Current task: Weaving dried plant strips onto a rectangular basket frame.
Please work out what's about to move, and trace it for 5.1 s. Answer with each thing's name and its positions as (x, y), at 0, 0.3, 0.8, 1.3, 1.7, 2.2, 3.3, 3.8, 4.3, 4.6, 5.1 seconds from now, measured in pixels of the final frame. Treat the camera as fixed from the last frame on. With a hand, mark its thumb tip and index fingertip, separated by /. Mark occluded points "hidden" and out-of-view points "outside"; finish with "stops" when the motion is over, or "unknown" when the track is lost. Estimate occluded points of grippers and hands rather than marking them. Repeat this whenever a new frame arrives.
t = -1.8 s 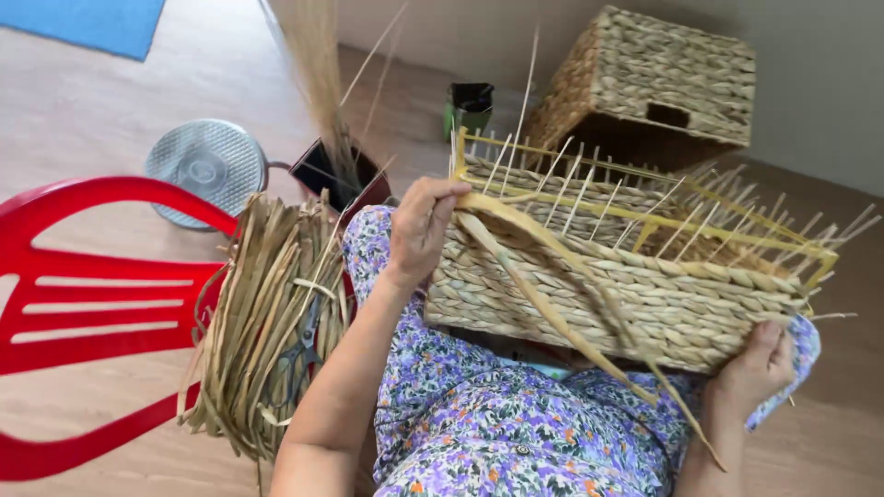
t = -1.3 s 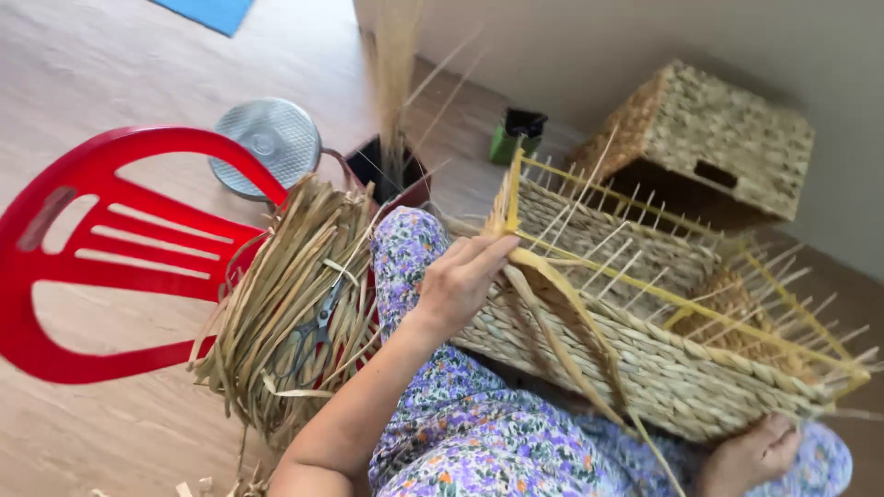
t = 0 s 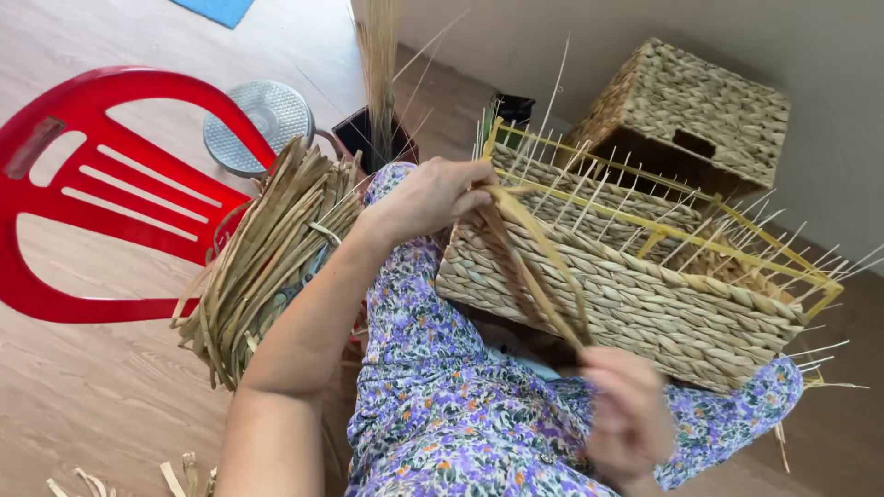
unfinished woven basket with yellow frame: (635, 269) (626, 264) (623, 258) (611, 250) (621, 257) (608, 260) (621, 260) (621, 253) stops
left hand: (492, 198)/(491, 186) (482, 180)/(484, 167) (481, 176)/(486, 161) (495, 185)/(505, 174) (433, 168)/(444, 151) (452, 197)/(455, 170) (499, 170)/(498, 160) (513, 181)/(510, 169) (520, 182)/(519, 179) (534, 189)/(537, 187) (518, 190)/(526, 167)
right hand: (600, 379)/(601, 355) (515, 223)/(510, 201) (531, 186)/(534, 180) (514, 215)/(531, 191) (706, 257)/(720, 236) (763, 351)/(742, 330) (504, 272)/(514, 262) (549, 204)/(551, 170) (530, 234)/(537, 209) (570, 255)/(586, 234) (537, 269)/(542, 253)

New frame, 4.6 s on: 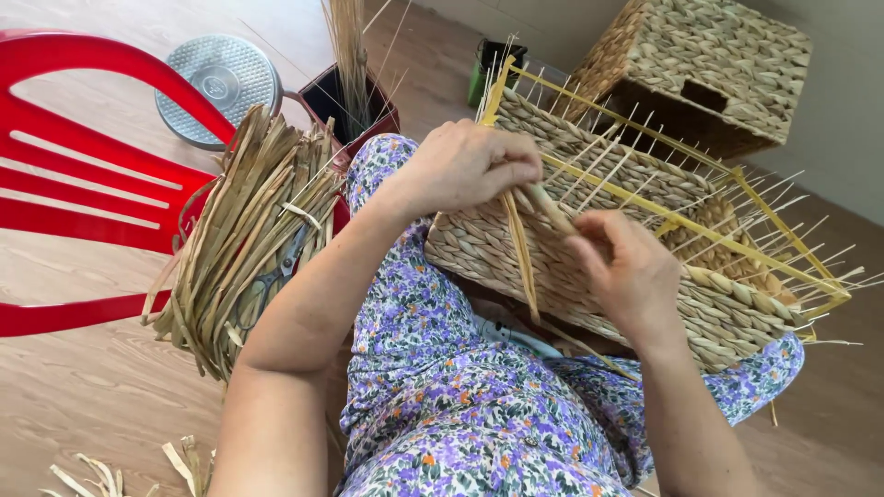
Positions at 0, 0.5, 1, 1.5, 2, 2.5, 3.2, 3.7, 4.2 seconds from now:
left hand: (530, 171)/(533, 167) (512, 173)/(519, 145) (531, 174)/(525, 159) (541, 176)/(543, 163) (539, 177)/(535, 164) (532, 166)/(532, 158) (520, 168)/(535, 144) (247, 193)/(244, 192) (252, 197)/(243, 194)
right hand: (572, 241)/(590, 216) (537, 258)/(542, 238) (564, 235)/(563, 222) (574, 221)/(569, 209) (573, 231)/(580, 221) (526, 215)/(527, 201) (624, 247)/(641, 237) (676, 286)/(674, 284) (669, 286)/(664, 286)

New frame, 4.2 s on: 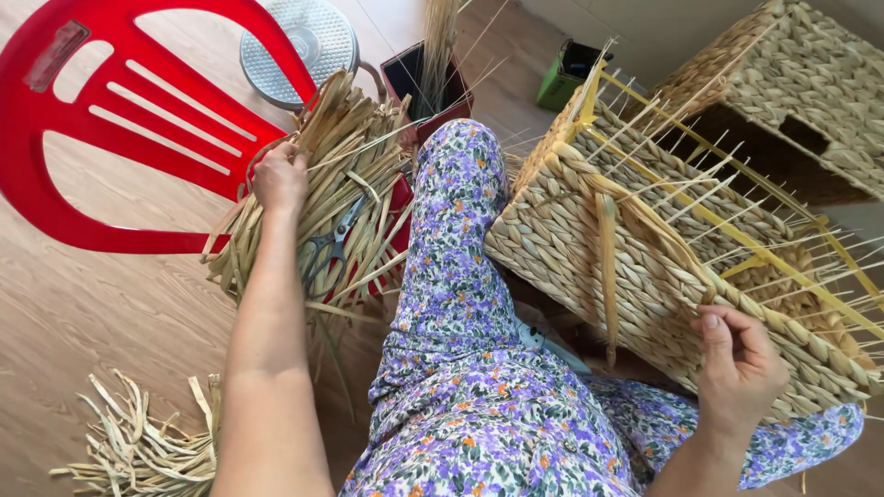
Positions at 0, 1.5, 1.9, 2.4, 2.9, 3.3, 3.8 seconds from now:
unfinished woven basket with yellow frame: (680, 260) (707, 267) (707, 267) (707, 267) (701, 254) stops
long dried plant strip: (307, 135) (589, 257) (615, 282) (789, 363) (748, 282) (767, 299) (768, 315)
left hand: (303, 152)/(295, 147) (539, 291)/(545, 286) (562, 289)/(575, 288) (590, 275)/(608, 252) (618, 187)/(632, 174) (605, 201)/(610, 195) (631, 181)/(631, 167)
right hand: (715, 313)/(709, 312) (679, 279)/(670, 261) (685, 293)/(695, 243) (840, 308)/(820, 301) (739, 281)/(750, 272) (637, 204)/(651, 185) (618, 233)/(639, 231)

